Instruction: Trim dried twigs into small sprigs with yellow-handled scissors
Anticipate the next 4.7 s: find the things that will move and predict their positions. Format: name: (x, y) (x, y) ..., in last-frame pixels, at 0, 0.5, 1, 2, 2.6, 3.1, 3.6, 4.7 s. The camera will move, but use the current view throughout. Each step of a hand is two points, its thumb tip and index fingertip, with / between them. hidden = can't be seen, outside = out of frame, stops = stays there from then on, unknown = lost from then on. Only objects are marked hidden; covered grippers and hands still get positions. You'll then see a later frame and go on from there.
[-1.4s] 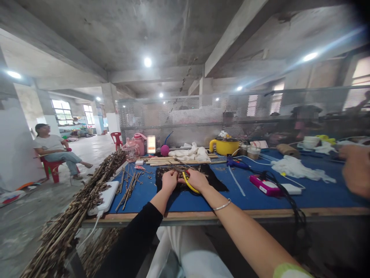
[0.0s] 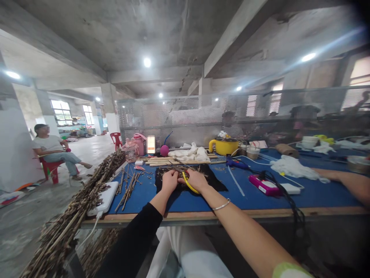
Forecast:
yellow-handled scissors: (188, 183) (188, 184) (187, 183) (187, 183) (187, 183) (187, 183) (187, 183) (203, 172)
dried twig: (179, 173) (178, 174) (178, 174) (178, 173) (177, 173) (177, 174) (177, 175) (194, 174)
left hand: (177, 172)/(178, 178) (176, 172)/(177, 179) (176, 172)/(178, 176) (174, 172)/(177, 173) (174, 171)/(177, 174) (173, 171)/(176, 171) (174, 172)/(176, 175) (193, 177)/(194, 177)
right hand: (179, 179)/(187, 175) (179, 181)/(187, 175) (178, 181)/(185, 175) (179, 182)/(185, 173) (179, 179)/(187, 176) (178, 182)/(185, 174) (179, 181)/(186, 178) (198, 166)/(200, 169)

